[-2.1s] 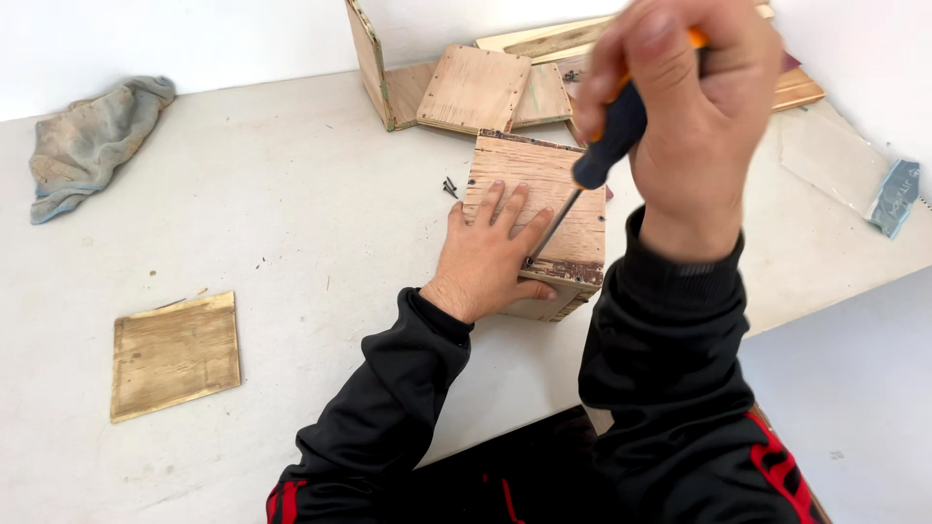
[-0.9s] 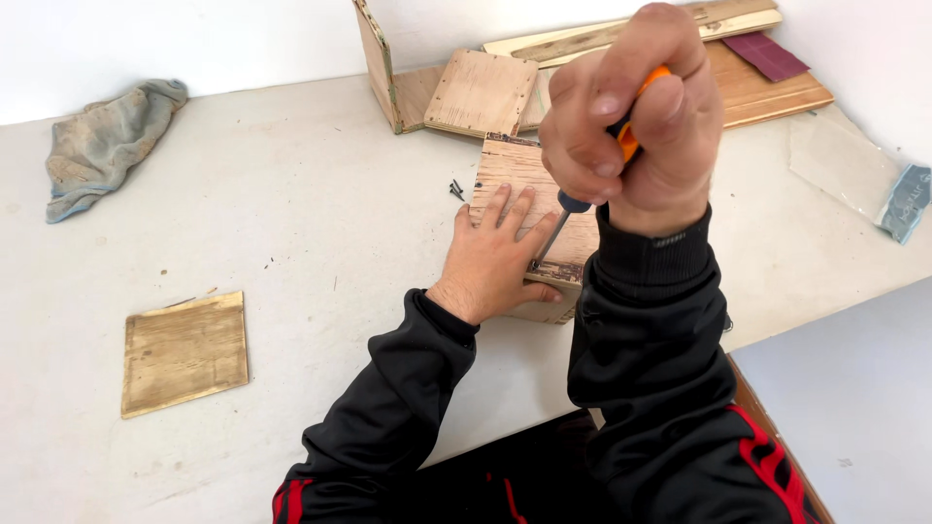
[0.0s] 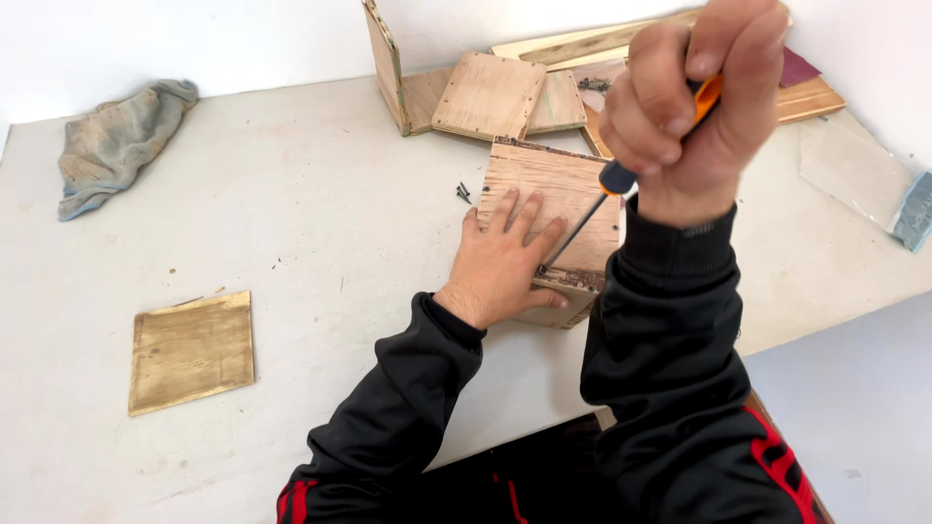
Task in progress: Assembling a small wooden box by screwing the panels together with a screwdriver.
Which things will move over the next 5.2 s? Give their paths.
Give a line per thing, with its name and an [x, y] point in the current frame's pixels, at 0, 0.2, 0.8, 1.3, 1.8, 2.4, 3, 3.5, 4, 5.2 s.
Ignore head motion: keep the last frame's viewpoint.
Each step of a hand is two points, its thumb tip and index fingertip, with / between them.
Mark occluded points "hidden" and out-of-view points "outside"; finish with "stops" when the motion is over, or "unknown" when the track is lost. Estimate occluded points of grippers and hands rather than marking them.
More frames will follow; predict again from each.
black and orange screwdriver: [620, 175] [618, 168] [617, 175] [644, 171] [627, 188] [626, 169] [598, 180] [627, 177] [649, 197] [615, 183]
small black screw: [542, 271] [547, 266] [556, 260] [550, 258] [557, 259] [551, 260] [552, 257] [552, 258] [552, 261] [569, 257]
right hand: [776, 25]/[703, 75] [732, 8]/[684, 53] [748, 65]/[700, 98] [753, 13]/[734, 43] [765, 61]/[724, 120] [724, 4]/[672, 19] [682, 35]/[639, 75] [775, 6]/[711, 97] [828, 62]/[755, 85] [755, 47]/[692, 117]

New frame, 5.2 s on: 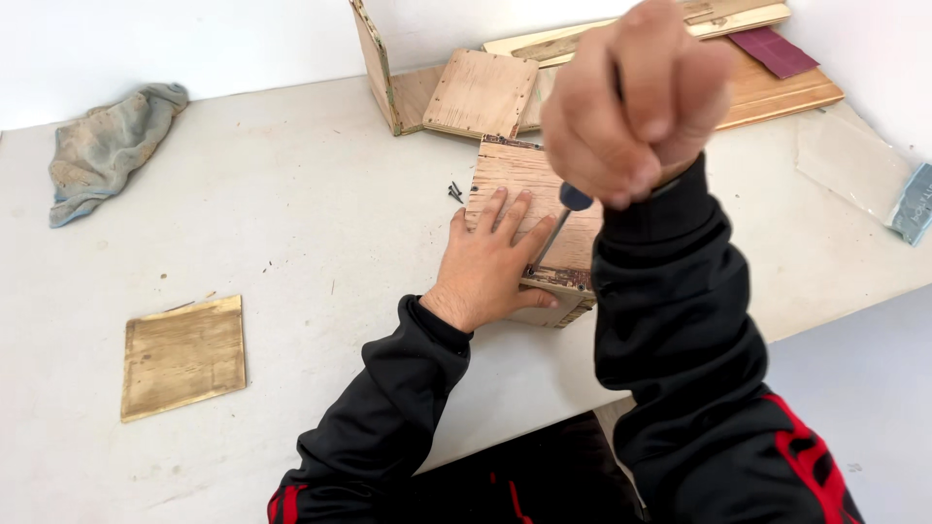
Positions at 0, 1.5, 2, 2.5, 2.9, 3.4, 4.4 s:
black and orange screwdriver: [577, 195] [597, 180] [673, 128] [660, 165] [629, 186] [611, 186] [600, 186]
small black screw: [532, 271] hidden hidden [589, 288] [573, 291] [582, 287] [588, 279]
left hand: [555, 307]/[550, 218] [574, 284]/[549, 188] [692, 159]/[690, 67] [670, 113]/[695, 159] [702, 89]/[729, 86] [704, 59]/[686, 79] [680, 49]/[751, 57]
right hand: [707, 56]/[654, 126] [701, 53]/[623, 57] [696, 131]/[663, 72] [566, 196]/[580, 142] [574, 174]/[585, 161] [563, 174]/[575, 178] [557, 164]/[553, 166]

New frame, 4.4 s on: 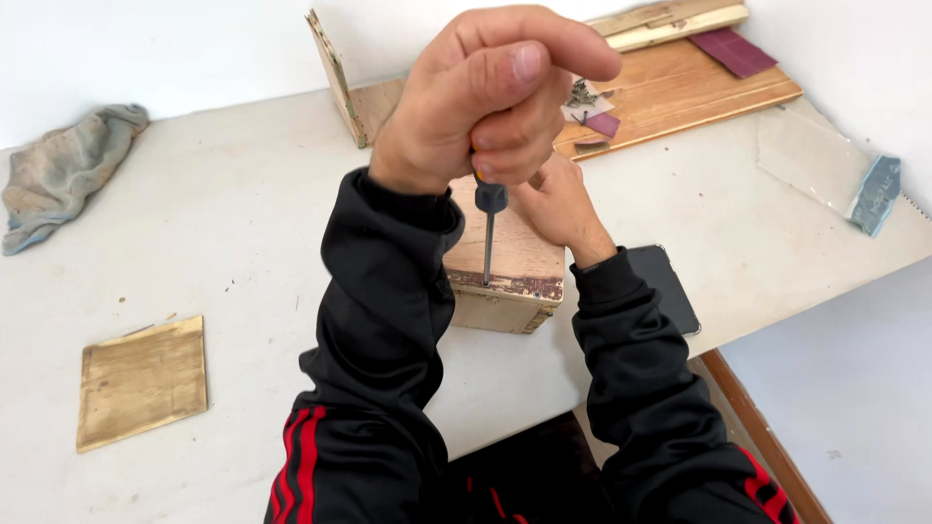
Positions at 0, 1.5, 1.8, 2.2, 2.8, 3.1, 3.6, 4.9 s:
black and orange screwdriver: [491, 192] [510, 205] [496, 204] [524, 117] [530, 89] [500, 175] [526, 109] [483, 188]
left hand: [543, 58]/[617, 64] [589, 75]/[650, 48] [554, 91]/[608, 104] [617, 80]/[632, 38] [598, 53]/[581, 66] [536, 41]/[537, 95] [546, 53]/[557, 41] [518, 97]/[521, 113]
right hand: [500, 169]/[501, 171] [497, 175]/[500, 171] [497, 169]/[497, 144] [505, 177]/[511, 179] [508, 174]/[513, 173] [504, 174]/[504, 166] [510, 179]/[531, 184] [506, 197]/[522, 199]

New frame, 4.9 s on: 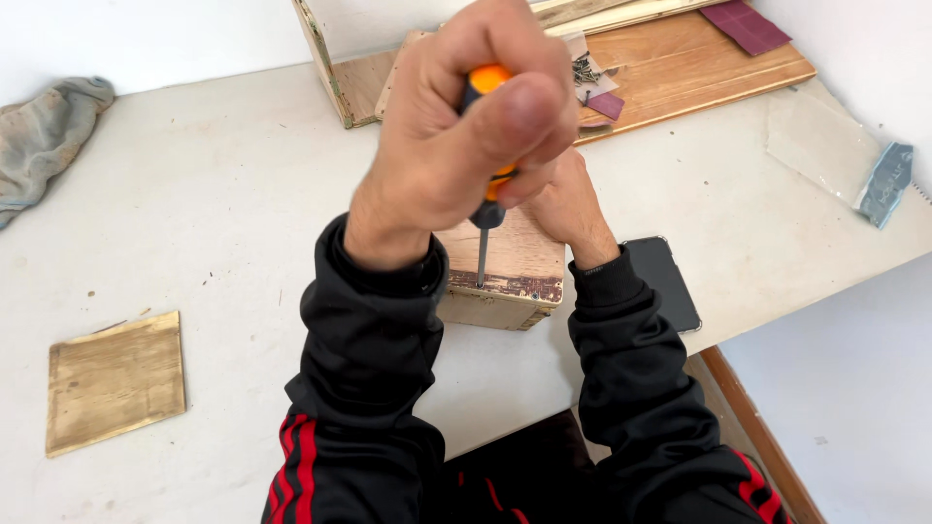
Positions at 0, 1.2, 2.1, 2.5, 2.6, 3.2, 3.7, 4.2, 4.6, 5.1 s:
black and orange screwdriver: [488, 207] [377, 211] [351, 262] [307, 341] [296, 353] [271, 354] [287, 340] stops
small plywood box: [504, 253] [480, 250] [464, 248] [446, 254] [439, 257] [408, 250] stops
small black screw: [481, 285] [474, 201] stops
left hand: [537, 94]/[537, 110] [400, 204]/[393, 199] [360, 173]/[381, 196] [316, 240]/[344, 252] [313, 249]/[338, 263] [281, 271]/[301, 281] [302, 267]/[313, 276] stops
right hand: [507, 189]/[524, 191] [558, 158]/[553, 144] [552, 275]/[545, 254] [558, 245]/[546, 237] [552, 250]/[532, 237] [524, 188]/[506, 191] [475, 200]/[472, 178] [457, 195]/[452, 163] [453, 190]/[455, 161] [457, 189]/[458, 180]

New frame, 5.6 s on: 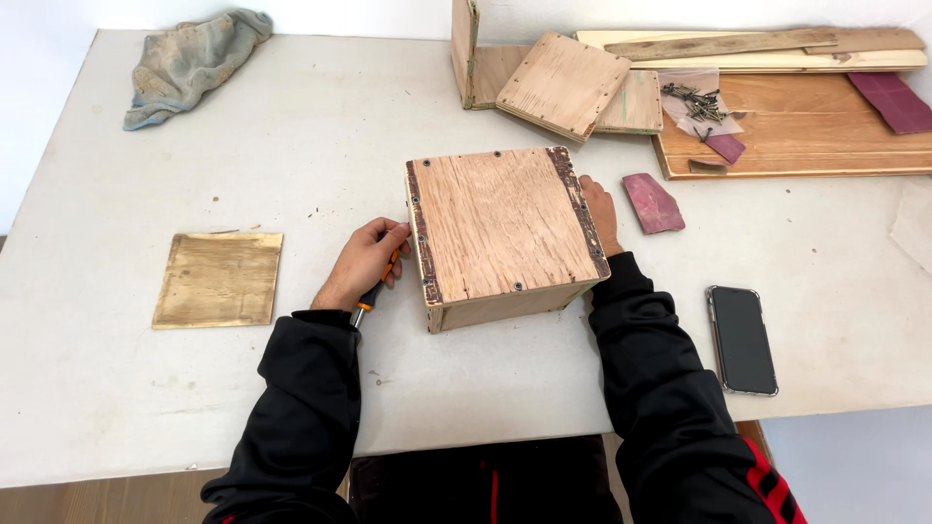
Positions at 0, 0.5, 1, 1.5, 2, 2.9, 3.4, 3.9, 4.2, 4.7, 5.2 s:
small black screw: hidden [604, 168] hidden hidden hidden hidden hidden [444, 291] [445, 291] stops
right hand: [562, 200]/[570, 196] [604, 169]/[609, 156] [476, 276]/[467, 262] [444, 283]/[442, 269] [438, 286]/[442, 275] [451, 286]/[457, 282] [439, 288]/[472, 285] [450, 290]/[450, 278] [453, 286]/[462, 282] [456, 284]/[473, 281] [460, 278]/[473, 282]

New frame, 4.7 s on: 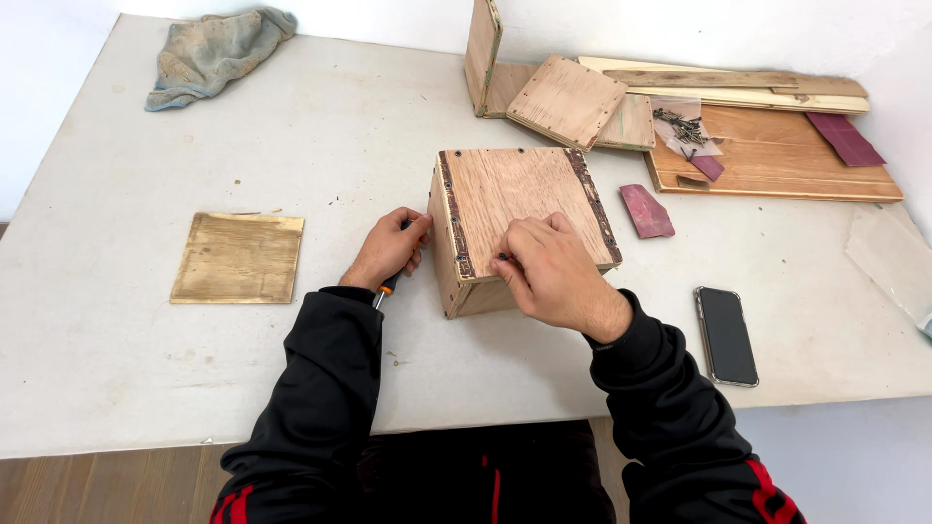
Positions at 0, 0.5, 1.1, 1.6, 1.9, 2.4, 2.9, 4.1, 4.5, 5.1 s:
black and orange screwdriver: [389, 284] [388, 284] [383, 262] [539, 190] [551, 134] [583, 96] [592, 97] [590, 95] [619, 126] [632, 121]
small black screw: [499, 258] [501, 259] [509, 262] [509, 262] [509, 262] [509, 262] [509, 262] [516, 263] [525, 268] [525, 265]
left hand: [428, 218]/[428, 229] [428, 219]/[429, 229] [393, 170]/[413, 178] [565, 182]/[545, 45] [567, 159]/[596, 73] [598, 115]/[628, 69] [604, 112]/[618, 100] [646, 86]/outside [630, 80]/[698, 25] [616, 107]/[656, 107]
right hand: [491, 264]/[508, 262] [495, 259]/[507, 263] [559, 260]/[565, 238] [554, 217]/[553, 163] [567, 163]/[566, 110] [588, 135]/[601, 81] [597, 140]/[608, 87] [600, 128]/[610, 89] [736, 66]/outside [651, 74]/outside

